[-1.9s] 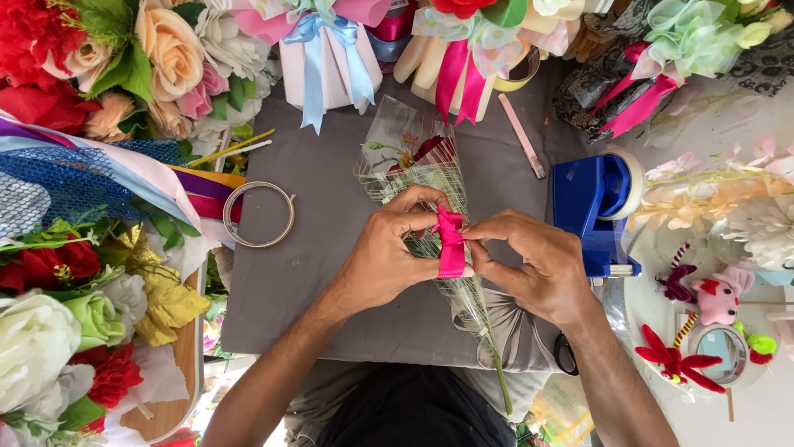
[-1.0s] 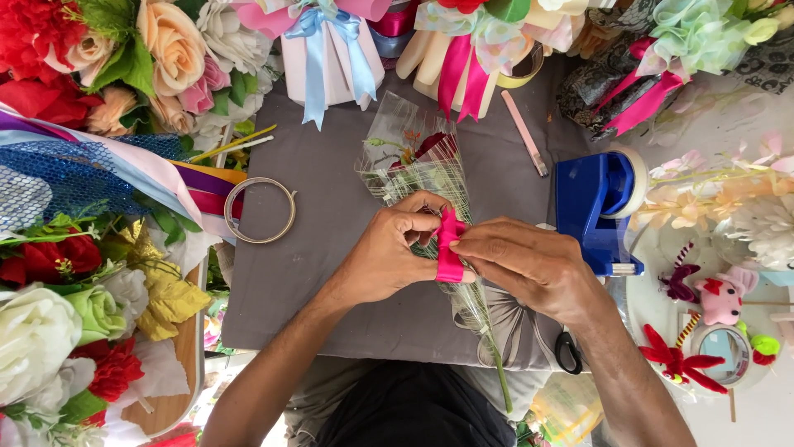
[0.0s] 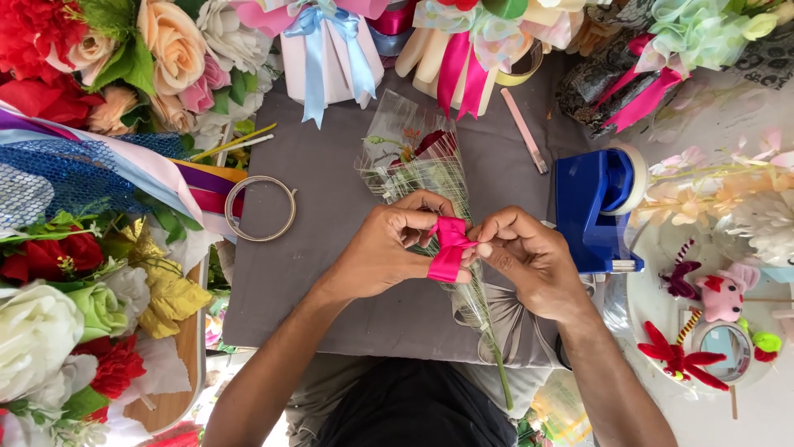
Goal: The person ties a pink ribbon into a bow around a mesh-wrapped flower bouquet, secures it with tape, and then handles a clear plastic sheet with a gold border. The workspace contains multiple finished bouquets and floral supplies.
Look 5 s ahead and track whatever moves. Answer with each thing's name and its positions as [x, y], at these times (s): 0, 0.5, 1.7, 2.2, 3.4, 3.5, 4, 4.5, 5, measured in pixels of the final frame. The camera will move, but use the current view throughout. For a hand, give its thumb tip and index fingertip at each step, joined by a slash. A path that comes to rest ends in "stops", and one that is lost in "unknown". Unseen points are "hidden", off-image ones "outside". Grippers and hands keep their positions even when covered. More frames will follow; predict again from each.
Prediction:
pink satin ribbon bow: [450, 248] [450, 254] [454, 256] [455, 259] [452, 266] [453, 268] [452, 261] [446, 264] [447, 268]
left hand: [468, 274]/[461, 244] [472, 283]/[463, 248] [444, 248]/[446, 247] [450, 258]/[450, 252] [469, 282]/[461, 250] [470, 282]/[462, 249] [467, 270]/[462, 243] [469, 287]/[460, 247] [467, 290]/[465, 246]
right hand: [479, 250]/[482, 245] [468, 267]/[470, 254] [498, 247]/[477, 260] [474, 270]/[468, 261] [479, 291]/[466, 259] [473, 286]/[464, 265] [463, 285]/[456, 286] [475, 267]/[464, 263] [462, 280]/[463, 288]

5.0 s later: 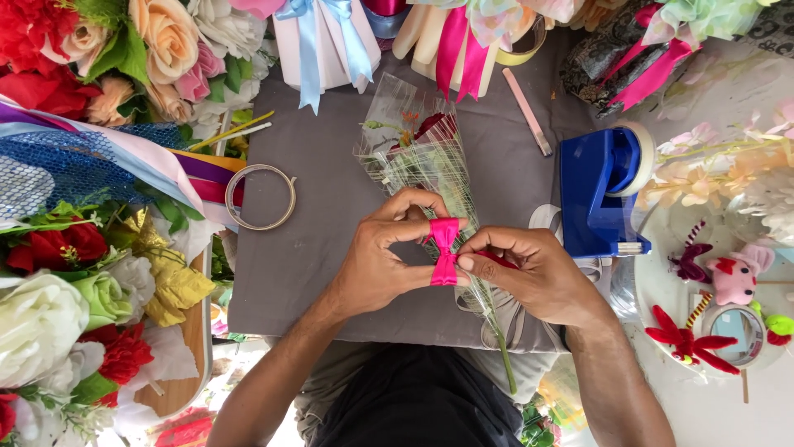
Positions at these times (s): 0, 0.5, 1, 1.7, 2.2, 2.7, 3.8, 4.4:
pink satin ribbon bow: [445, 251] [449, 248] [442, 260] [440, 252] [438, 253] [437, 258] [431, 262] [418, 257]
left hand: [466, 273]/[463, 228] [464, 263]/[461, 232] [464, 290]/[458, 248] [453, 265]/[452, 231] [455, 271]/[452, 230] [455, 281]/[454, 240] [451, 286]/[449, 239] [434, 276]/[426, 247]
right hand: [461, 263]/[462, 271] [459, 267]/[454, 271] [458, 263]/[458, 269] [453, 273]/[448, 277] [451, 270]/[449, 262] [450, 268]/[449, 274] [448, 248]/[451, 250] [456, 249]/[460, 252]

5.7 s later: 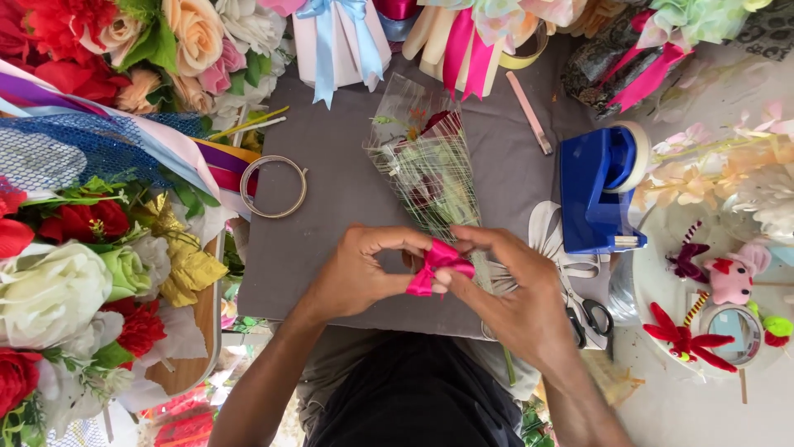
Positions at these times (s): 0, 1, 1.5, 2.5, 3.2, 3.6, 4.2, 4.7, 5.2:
pink satin ribbon bow: [434, 264] [435, 291] [446, 279] [434, 258] [433, 256] [447, 249] [431, 238] stops
left hand: [443, 286]/[447, 254] [419, 304]/[421, 265] [453, 287]/[445, 272] [434, 243]/[432, 239] [431, 242]/[430, 231] [437, 280]/[429, 258] [425, 261]/[428, 260] stops
right hand: [441, 278]/[452, 234] [435, 298]/[438, 297] [438, 291]/[445, 290] [456, 255]/[460, 258] [431, 272]/[451, 229] [460, 249]/[466, 217] [432, 275]/[442, 264] [440, 268]/[444, 269] [439, 278]/[445, 276]

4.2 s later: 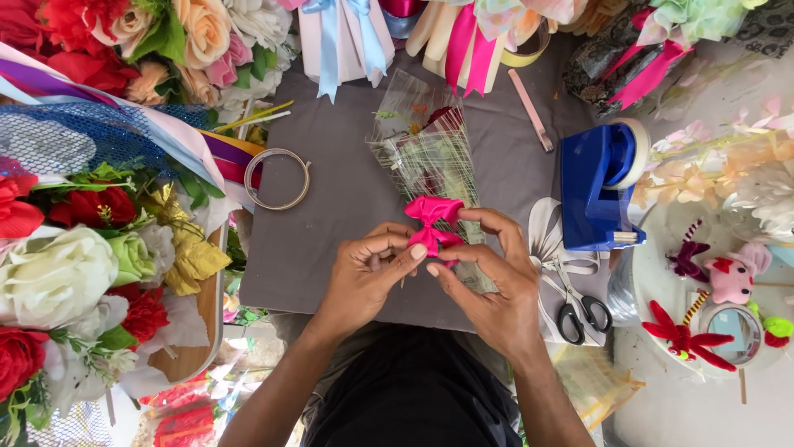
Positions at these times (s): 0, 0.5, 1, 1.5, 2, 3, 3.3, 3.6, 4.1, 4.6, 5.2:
pink satin ribbon bow: [431, 228] [431, 232] [434, 232] [424, 233] [414, 256] [388, 257] stops
left hand: [424, 251]/[427, 251] [422, 251]/[426, 247] [421, 253]/[424, 248] [418, 240]/[397, 237] [424, 260]/[413, 237] [416, 266]/[397, 239] [573, 286]/[578, 239] [590, 248]/[597, 221] stops
right hand: [430, 263]/[441, 252] [439, 257]/[442, 258] [437, 266]/[444, 265] [445, 270]/[466, 257] [498, 261]/[512, 233] [634, 216]/[628, 230] [629, 210]/[634, 221] [631, 213]/[631, 222] [632, 258]/[629, 268] [636, 265]/[633, 281] [618, 249]/[617, 275]

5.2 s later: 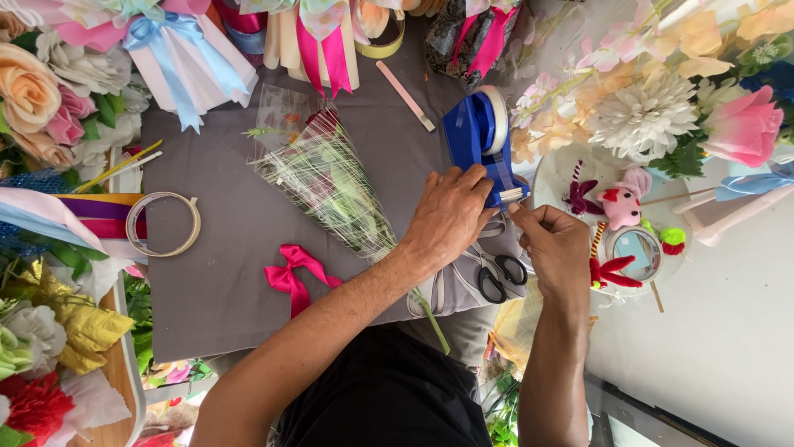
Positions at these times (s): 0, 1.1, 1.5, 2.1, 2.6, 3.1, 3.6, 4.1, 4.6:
pink satin ribbon bow: [293, 269] [293, 269] [288, 277] [318, 292] [336, 296] stops
piece of clear tape: [511, 205] [412, 307] [363, 319] [341, 333] [347, 316] [342, 304] stops
left hand: [489, 209]/[488, 188] [268, 271]/[253, 252] [286, 278]/[280, 275] [322, 294]/[324, 270] [340, 296]/[345, 272] stops
right hand: [511, 206]/[517, 230] [422, 297]/[425, 300] [360, 313]/[364, 314] [328, 323]/[332, 319] [345, 312]/[346, 312] [342, 298]/[346, 301] stops

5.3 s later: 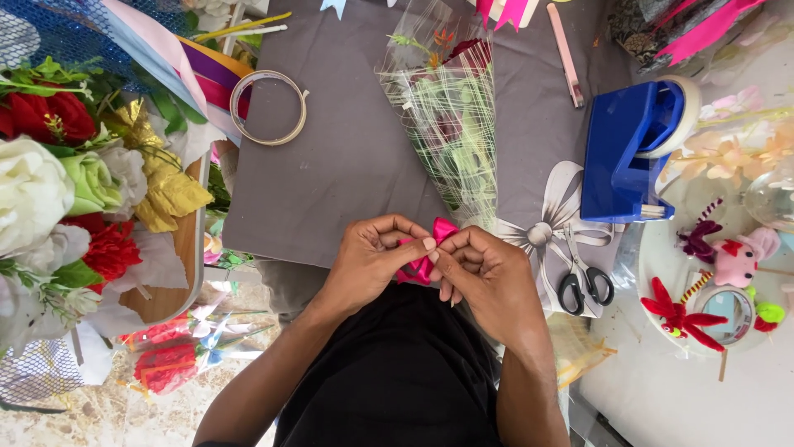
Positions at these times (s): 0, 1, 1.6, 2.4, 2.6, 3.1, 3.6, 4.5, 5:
pink satin ribbon bow: [429, 250] [424, 246] [426, 245] [452, 269] [461, 272] [476, 265] [494, 239] [493, 217] [499, 217]
piece of clear tape: [431, 253] [424, 251] [427, 253] [456, 278] [466, 285] [481, 275] [499, 247] [498, 228] [504, 226]
left hand: [435, 243]/[432, 235] [430, 239]/[429, 231] [431, 238]/[429, 229] [455, 266]/[452, 251] [463, 272]/[460, 258] [480, 272]/[474, 231] [489, 246]/[479, 225] [488, 217]/[477, 203] [491, 217]/[479, 202]
right hand: [432, 253]/[433, 256] [427, 253]/[436, 251] [429, 256]/[455, 245] [459, 278]/[465, 227] [466, 281]/[469, 235] [483, 275]/[485, 226] [507, 241]/[508, 202] [508, 218]/[514, 194] [517, 217]/[524, 187]

